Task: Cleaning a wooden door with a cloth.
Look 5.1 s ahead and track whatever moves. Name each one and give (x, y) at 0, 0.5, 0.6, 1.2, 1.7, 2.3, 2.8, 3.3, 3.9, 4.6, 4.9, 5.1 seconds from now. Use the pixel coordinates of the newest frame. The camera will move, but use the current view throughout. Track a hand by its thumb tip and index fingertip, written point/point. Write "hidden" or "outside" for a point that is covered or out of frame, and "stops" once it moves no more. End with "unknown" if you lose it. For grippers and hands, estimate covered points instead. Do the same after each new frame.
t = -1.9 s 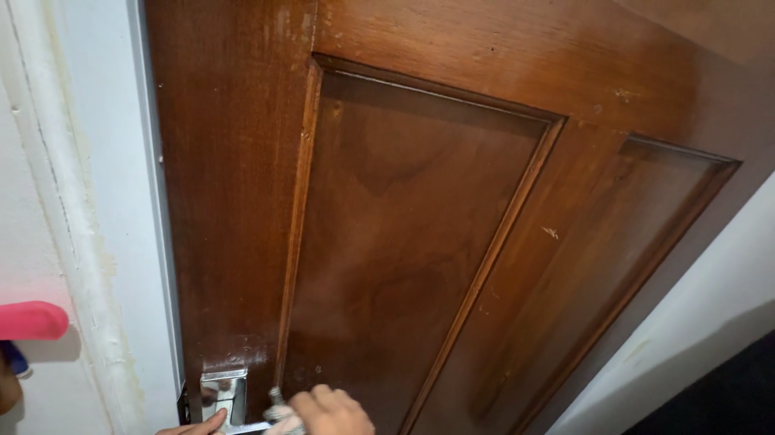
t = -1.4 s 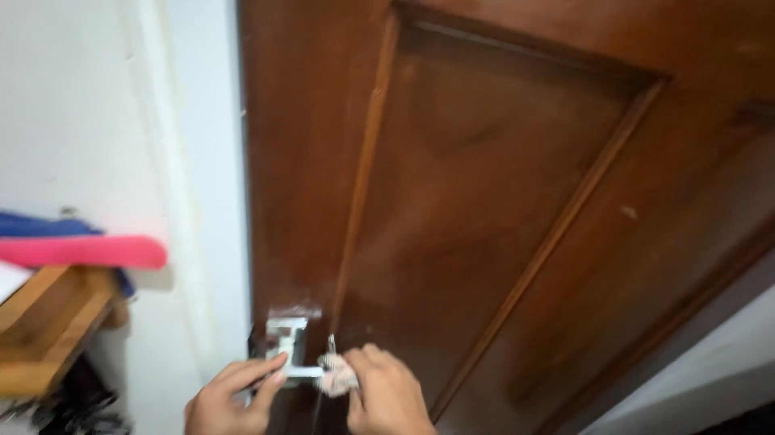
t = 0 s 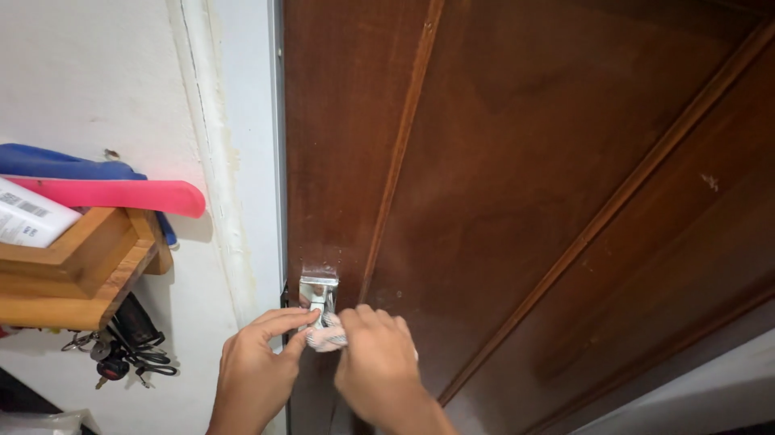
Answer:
pink cloth with striped edging: (328, 335) (364, 325) (343, 328) (369, 320) (364, 327) (372, 331) (336, 329) (350, 331) (472, 287) (461, 255) (535, 200) (421, 298)
left hand: (310, 329)/(314, 312) (312, 326)/(315, 309) (314, 326)/(317, 309) (320, 320)/(318, 302) (324, 321)/(324, 301) (326, 317)/(324, 304) (319, 318)/(317, 301) (316, 318)/(314, 303) (315, 318)/(312, 303) (307, 324)/(306, 306) (300, 321)/(302, 307) (293, 326)/(295, 315)
right hand: (354, 350)/(347, 330) (380, 342)/(372, 326) (361, 342)/(356, 322) (383, 336)/(376, 319) (383, 343)/(379, 324) (394, 347)/(384, 325) (362, 339)/(356, 323) (374, 345)/(371, 327) (489, 312)/(480, 273) (495, 254)/(504, 238) (555, 219)/(575, 206) (450, 292)/(452, 246)

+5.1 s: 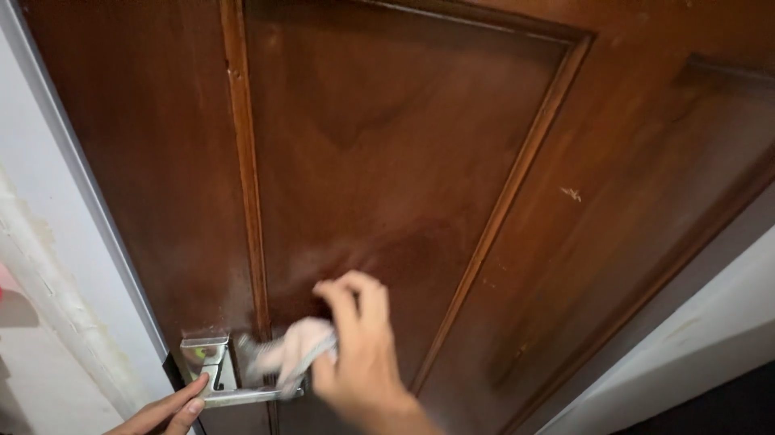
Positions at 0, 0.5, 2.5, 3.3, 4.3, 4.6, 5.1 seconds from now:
pink cloth with striped edging: (294, 353) (369, 286) (324, 259) (403, 164) (437, 212) (479, 192) (473, 252)
left hand: (198, 393)/(202, 378) (205, 396)/(211, 378) (234, 370)/(234, 347) (338, 187)/(349, 88) (350, 183)/(345, 83) (350, 184)/(343, 82) (336, 218)/(355, 90)
right hand: (331, 338)/(323, 290) (401, 294)/(412, 274) (359, 285)/(338, 244) (432, 206)/(432, 116) (456, 254)/(471, 209) (546, 184)/(509, 166) (526, 159)/(504, 194)

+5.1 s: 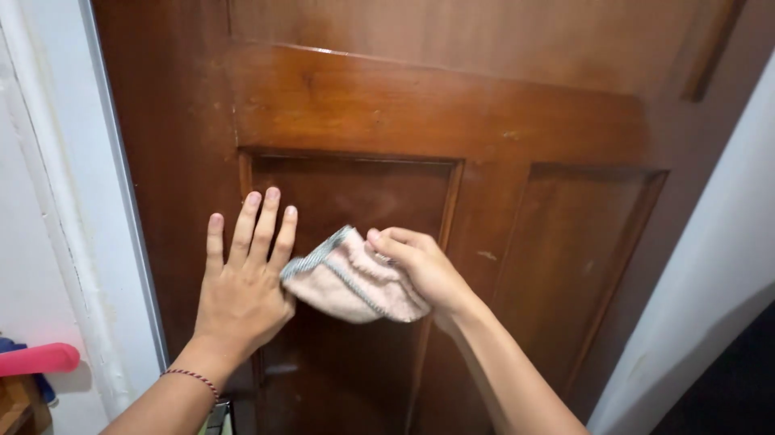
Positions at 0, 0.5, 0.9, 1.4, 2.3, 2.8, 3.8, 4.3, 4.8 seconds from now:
pink cloth with striped edging: (354, 282) (405, 324) (376, 303) (385, 267) (420, 215) (404, 306) (418, 211) (400, 261) (408, 300)
left hand: (287, 273)/(289, 209) (304, 272)/(291, 209) (304, 278)/(290, 215) (304, 282)/(289, 219) (305, 281)/(291, 217) (307, 283)/(292, 217) (306, 291)/(288, 215) (314, 305)/(290, 217) (309, 309)/(292, 220)
right hand: (373, 231)/(367, 250) (392, 219)/(394, 207) (416, 245)/(393, 224) (363, 269)/(415, 206) (390, 223)/(389, 174) (371, 343)/(377, 321) (376, 242)/(381, 196) (369, 305)/(373, 286) (385, 344)/(389, 324)

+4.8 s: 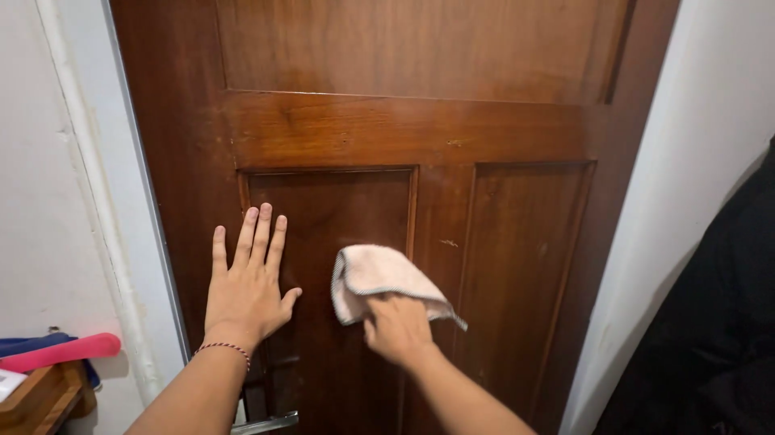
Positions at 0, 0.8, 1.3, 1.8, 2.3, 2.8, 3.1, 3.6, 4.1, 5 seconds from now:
pink cloth with striped edging: (385, 285) (371, 248) (373, 262) (358, 277) (323, 276) (333, 239) (322, 258) (322, 178) (325, 144) (300, 159)
left hand: (299, 290)/(281, 218) (284, 297)/(272, 220) (265, 301)/(263, 216) (255, 311)/(262, 218) (248, 299)/(260, 215) (229, 295)/(224, 212) (231, 298)/(218, 212) (232, 295)/(224, 207) (231, 294)/(222, 208) (230, 303)/(220, 213)
right hand: (367, 322)/(370, 306) (340, 277)/(357, 269) (344, 290)/(361, 279) (334, 306)/(351, 294) (292, 307)/(309, 291) (327, 236)/(328, 189) (293, 282)/(276, 235) (288, 189)/(293, 125) (264, 135)/(303, 71) (268, 175)/(300, 145)

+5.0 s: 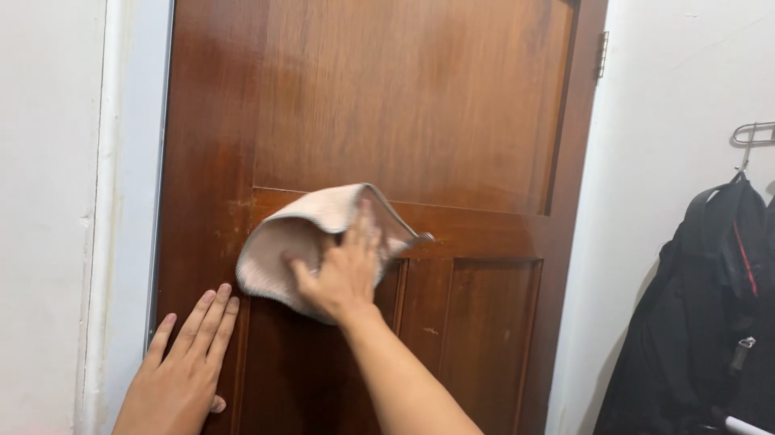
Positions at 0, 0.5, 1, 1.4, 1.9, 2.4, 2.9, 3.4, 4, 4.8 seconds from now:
pink cloth with striped edging: (317, 248) (299, 247) (386, 241) (333, 265) (308, 250) (289, 240) (361, 245) (422, 249) (431, 251) (452, 249)
left hand: (229, 413)/(231, 303) (233, 404)/(234, 305) (239, 406)/(231, 316) (230, 400)/(237, 301) (234, 411)/(234, 306) (232, 411)/(234, 307) (237, 422)/(238, 313) (244, 394)/(243, 305) (265, 321)/(296, 267) (357, 293)/(348, 229)
right hand: (288, 262)/(315, 235) (278, 243)/(296, 234) (366, 224)/(387, 218) (308, 282)/(333, 266) (294, 255)/(316, 246) (282, 243)/(296, 230) (342, 237)/(361, 214) (402, 241)/(421, 228) (412, 249)/(428, 238) (435, 244)/(452, 224)

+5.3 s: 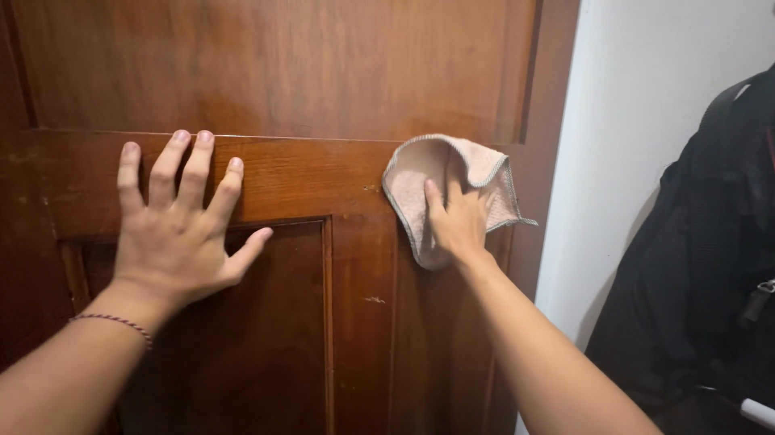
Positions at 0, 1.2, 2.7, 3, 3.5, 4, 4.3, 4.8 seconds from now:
pink cloth with striped edging: (449, 193) (460, 195) (394, 203) (453, 186) (470, 202) (446, 217) (464, 218) (431, 273)
left hand: (263, 234)/(229, 166) (272, 230)/(242, 162) (270, 232)/(241, 165) (269, 232)/(240, 167) (273, 232)/(245, 165) (274, 233)/(249, 163) stops
right hand: (428, 184)/(451, 163) (446, 184)/(467, 164) (374, 207)/(396, 171) (434, 169)/(452, 164) (447, 200)/(454, 186) (423, 231)/(440, 231) (443, 217)/(460, 212) (407, 276)/(423, 274)

